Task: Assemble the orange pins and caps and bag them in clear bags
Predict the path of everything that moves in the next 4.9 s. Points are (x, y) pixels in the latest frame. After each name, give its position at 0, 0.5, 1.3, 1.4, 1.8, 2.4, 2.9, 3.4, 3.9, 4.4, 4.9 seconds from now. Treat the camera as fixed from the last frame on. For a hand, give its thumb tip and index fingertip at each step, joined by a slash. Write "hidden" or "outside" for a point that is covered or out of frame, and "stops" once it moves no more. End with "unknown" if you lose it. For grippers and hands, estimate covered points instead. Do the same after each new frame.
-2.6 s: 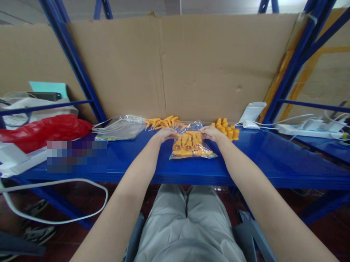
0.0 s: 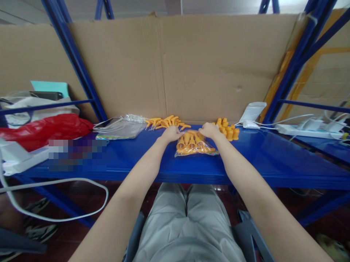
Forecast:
left hand: (183, 133)/(177, 138) (182, 134)/(184, 134) (189, 132)/(182, 138) unknown
right hand: (201, 129)/(202, 130) (198, 131)/(195, 130) (198, 131)/(197, 128) (198, 131)/(195, 128) (194, 132)/(186, 132) (194, 132)/(190, 135) (189, 132)/(188, 134) (188, 132)/(190, 132) (191, 131)/(191, 132) (192, 131)/(191, 130) (192, 135)/(189, 135)

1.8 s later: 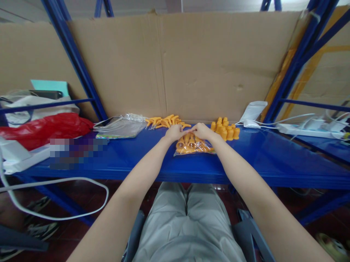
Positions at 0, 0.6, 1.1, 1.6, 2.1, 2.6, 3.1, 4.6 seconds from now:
left hand: (188, 131)/(182, 133) (187, 132)/(188, 133) (187, 133)/(187, 134) (188, 131)/(184, 137) (185, 131)/(185, 133) (186, 133)/(190, 134) (187, 133)/(191, 133) (188, 133)/(180, 135)
right hand: (194, 131)/(186, 132) (194, 132)/(190, 134) (190, 131)/(188, 133) (188, 131)/(190, 131) (191, 130)/(191, 131) (193, 131)/(191, 129) (192, 134)/(190, 135) (192, 132)/(193, 134)

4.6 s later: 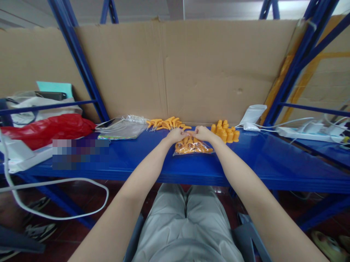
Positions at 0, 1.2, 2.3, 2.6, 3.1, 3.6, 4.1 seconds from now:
clear bag of orange parts: (192, 145) (188, 143) (187, 146) (187, 145) (185, 149) (183, 147) (185, 153)
left hand: (188, 135)/(181, 137) (185, 136)/(176, 136) (186, 138)/(176, 139) (187, 138)/(176, 139) (185, 140)/(178, 140) (183, 128)/(179, 135) (188, 134)/(185, 136)
right hand: (192, 134)/(194, 136) (191, 131)/(199, 141) (183, 136)/(181, 133) (187, 129)/(191, 133) (183, 141)/(184, 144) (183, 136)/(185, 137) (181, 137)/(181, 139)

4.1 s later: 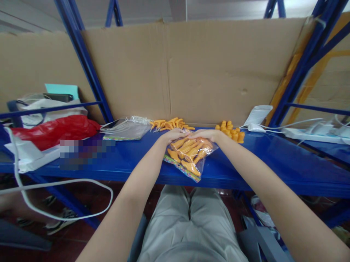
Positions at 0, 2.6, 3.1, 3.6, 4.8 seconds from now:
clear bag of orange parts: (189, 154) (268, 137) (269, 137) hidden (273, 136)
left hand: (192, 135)/(189, 137) (184, 134)/(184, 135) (177, 135)/(176, 130) (178, 136)/(177, 134) (178, 134)/(178, 134)
right hand: (185, 138)/(185, 140) (272, 131)/(278, 134) (268, 132)/(273, 132) unknown

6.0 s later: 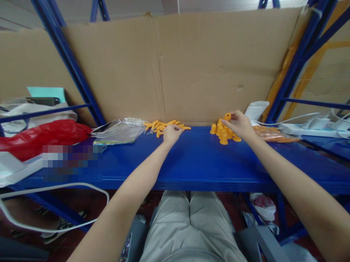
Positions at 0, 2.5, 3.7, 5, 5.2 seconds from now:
orange angled pin: (176, 128) (180, 135) hidden (177, 134) (178, 134)
orange cap: (228, 116) (194, 134) (189, 139) (189, 133) (190, 134)
left hand: (181, 130)/(181, 132) (182, 137)/(185, 136) unknown
right hand: (221, 121)/(225, 117) (195, 137)/(189, 133) (185, 140)/(186, 137) (190, 132)/(192, 133) (191, 130)/(193, 135)

